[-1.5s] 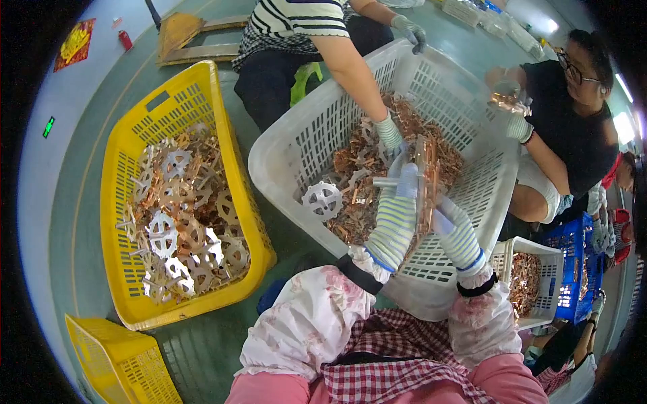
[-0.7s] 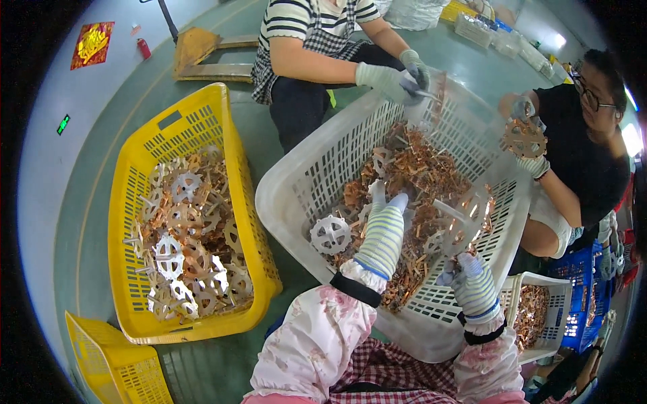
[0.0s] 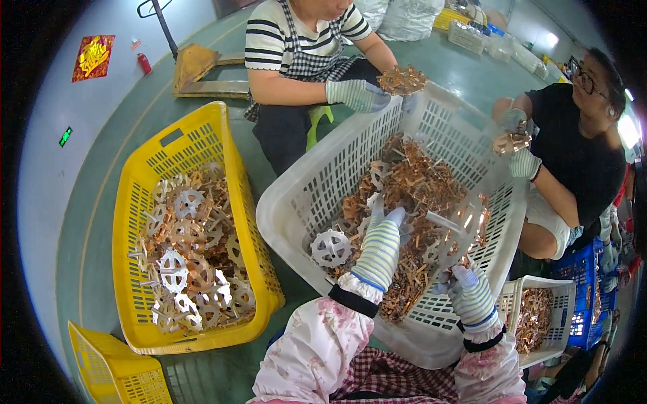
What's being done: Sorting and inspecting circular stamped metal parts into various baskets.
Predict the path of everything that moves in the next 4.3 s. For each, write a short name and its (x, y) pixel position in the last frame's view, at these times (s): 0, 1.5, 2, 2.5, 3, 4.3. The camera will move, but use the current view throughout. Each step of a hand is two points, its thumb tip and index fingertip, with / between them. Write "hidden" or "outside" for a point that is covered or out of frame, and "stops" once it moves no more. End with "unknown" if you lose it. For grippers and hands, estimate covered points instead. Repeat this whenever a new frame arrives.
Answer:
round copper-coloured stamped disc with stem: (460, 232) (394, 244) (381, 244) (372, 234) (394, 242) (401, 252)
few small copper clips: hidden hidden hidden (435, 283) (441, 275) (452, 249)
left hand: (400, 211)/(381, 199) (372, 226)/(400, 215) (359, 231)/(380, 226) (376, 225)/(399, 217) (398, 237)/(407, 211) (404, 265)/(414, 238)
right hand: (454, 266)/(447, 257) (426, 288)/(415, 289) (397, 292)/(399, 278) (418, 299)/(411, 295) (424, 288)/(416, 294) (437, 254)/(434, 238)

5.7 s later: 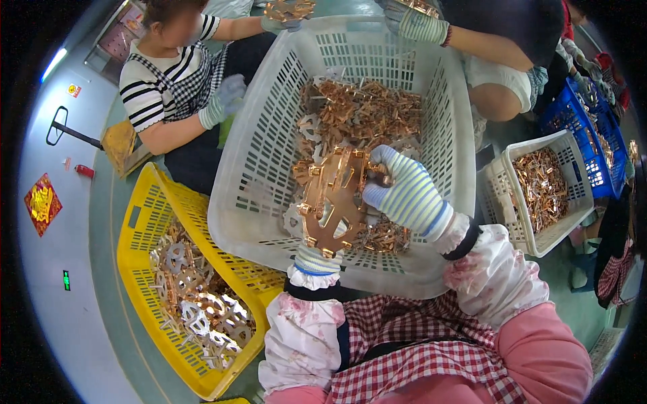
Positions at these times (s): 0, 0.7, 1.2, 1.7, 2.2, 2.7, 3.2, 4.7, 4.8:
round copper-coloured stamped disc with stem: (335, 200) (335, 214) (320, 214) (333, 204) (360, 215) (351, 211) (375, 204) (367, 202) (368, 201)
few small copper clips: (378, 172) (387, 170) (377, 171) (384, 172) (391, 173) (409, 198) hidden (407, 221) (410, 221)
left hand: (338, 211)/(335, 187) (330, 196)/(343, 170) (319, 196)/(335, 181) (342, 198)/(347, 180) (347, 194)/(360, 180) (344, 197)/(357, 185) (353, 189)/(355, 171) (354, 183)/(362, 168) (353, 183)/(361, 166)
right hand: (366, 185)/(361, 164) (361, 174)/(358, 167) (355, 174)/(358, 170) (378, 161)/(365, 163) (369, 178)/(371, 159) (384, 181)/(381, 165) (386, 165)/(374, 179) (377, 189)/(373, 190) (380, 186)/(374, 191)

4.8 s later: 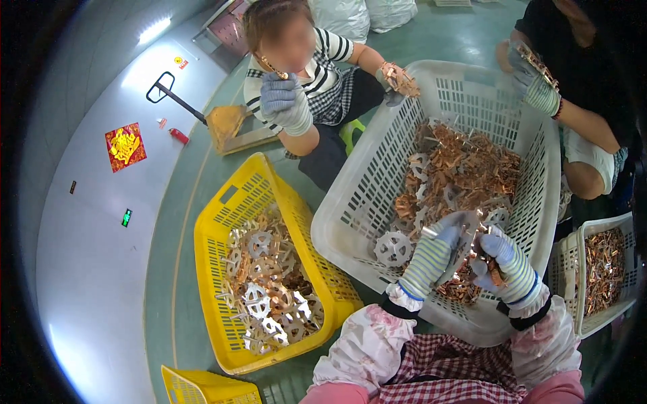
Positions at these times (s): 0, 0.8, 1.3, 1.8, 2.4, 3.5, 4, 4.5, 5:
round copper-coloured stamped disc with stem: (462, 247) (396, 223) (400, 221) hidden hidden hidden hidden hidden hidden
left hand: (455, 228)/(464, 215) (396, 207)/(429, 206) (397, 209)/(431, 205) (259, 252)/(275, 226) (379, 211)/(396, 197) (398, 214)/(415, 201) (359, 220)/(376, 204) (334, 228)/(361, 206) (343, 226)/(371, 206)
right hand: (479, 237)/(473, 239) (458, 249)/(467, 225) (457, 247)/(463, 228) (453, 250)/(455, 234) (487, 291)/(487, 261) (490, 265)/(491, 240) (467, 198)/(471, 188) (459, 269)/(467, 249) (441, 290)/(451, 275)

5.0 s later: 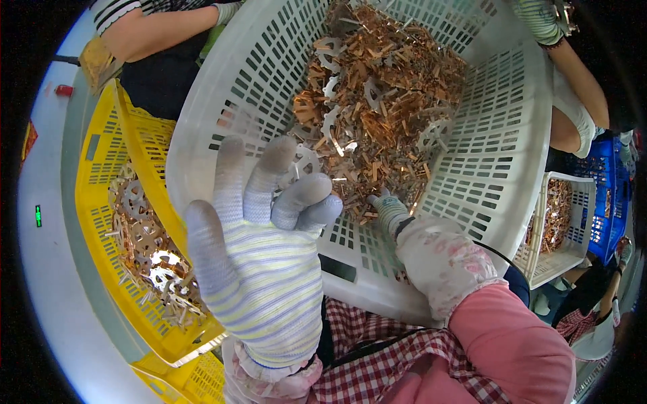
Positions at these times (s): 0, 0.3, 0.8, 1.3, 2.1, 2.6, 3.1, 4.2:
handful of small copper strips: hidden hidden (424, 175) (438, 162) (428, 167) (414, 169) (416, 149) (437, 152)
left hand: (187, 208)/(246, 137) (202, 189)/(250, 130) (337, 123)/(385, 101) (317, 115)/(368, 102) (300, 118)/(361, 101) (326, 113)/(371, 100) (326, 110)/(388, 100) (367, 120)/(402, 91)
right hand: (370, 206)/(379, 187) (372, 168)/(372, 159) (496, 144)/(425, 96) (501, 127)/(446, 99) (470, 146)/(430, 99) (441, 161)/(420, 108) (451, 157)/(438, 103) (495, 126)/(458, 102)

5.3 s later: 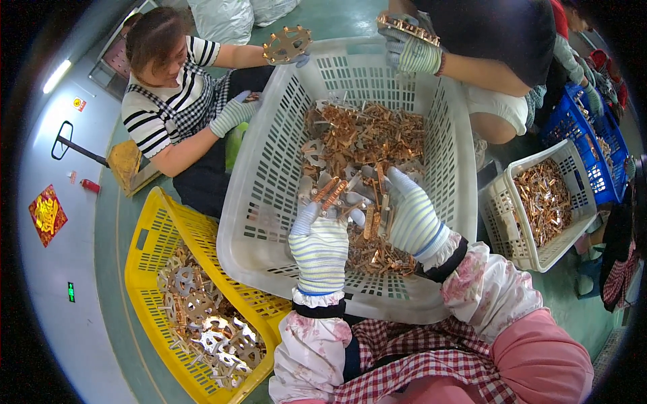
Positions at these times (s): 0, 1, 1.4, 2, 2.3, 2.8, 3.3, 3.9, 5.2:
handful of small copper strips: (359, 200) (374, 187) (366, 186) (360, 196) (362, 196) (360, 193) (359, 193) (348, 203) hidden
left hand: (311, 202)/(315, 180) (382, 212)/(358, 179) (355, 204)/(346, 186) (342, 210)/(333, 191) (338, 210)/(332, 191) (336, 199)/(339, 188) (328, 198)/(325, 186) (325, 200)/(320, 186) (306, 220)/(307, 205)
right hand: (393, 167)/(367, 170) (410, 160)/(364, 162) (408, 162)/(360, 166) (402, 165)/(353, 172) (402, 165)/(354, 173) (397, 167)/(355, 178) (398, 166)/(355, 177) (395, 168)/(355, 180) (390, 211)/(389, 208)

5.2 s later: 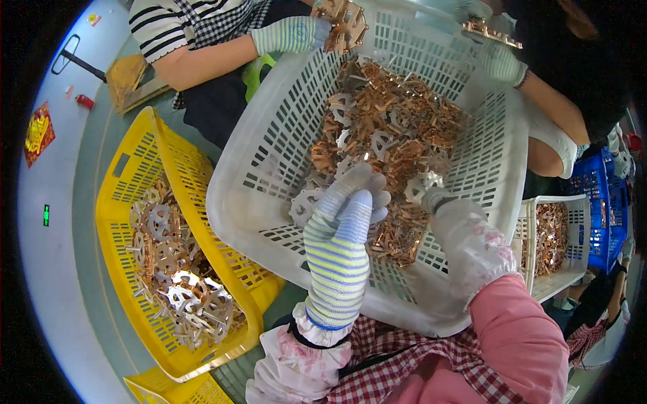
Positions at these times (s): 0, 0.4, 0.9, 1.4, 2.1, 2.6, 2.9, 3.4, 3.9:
round copper-coloured stamped disc with attached strips: (423, 188) (385, 160) (428, 195) (425, 178) (429, 187) (420, 186) (420, 187) (449, 202) (431, 195)
left hand: (357, 197)/(359, 174) (343, 189)/(328, 165) (391, 207)/(383, 176) (383, 198)/(397, 169) (382, 214)/(388, 182) (395, 215)/(391, 196) (404, 227)/(387, 214) (409, 226)/(393, 221) (406, 237)/(411, 227)
right hand: (403, 192)/(403, 189) (410, 171)/(399, 170) (413, 230)/(408, 198) (419, 209)/(409, 177) (452, 185)/(425, 173) (436, 191)/(418, 184) (430, 182)/(408, 170) (468, 178)/(434, 161) (443, 175)/(419, 162)

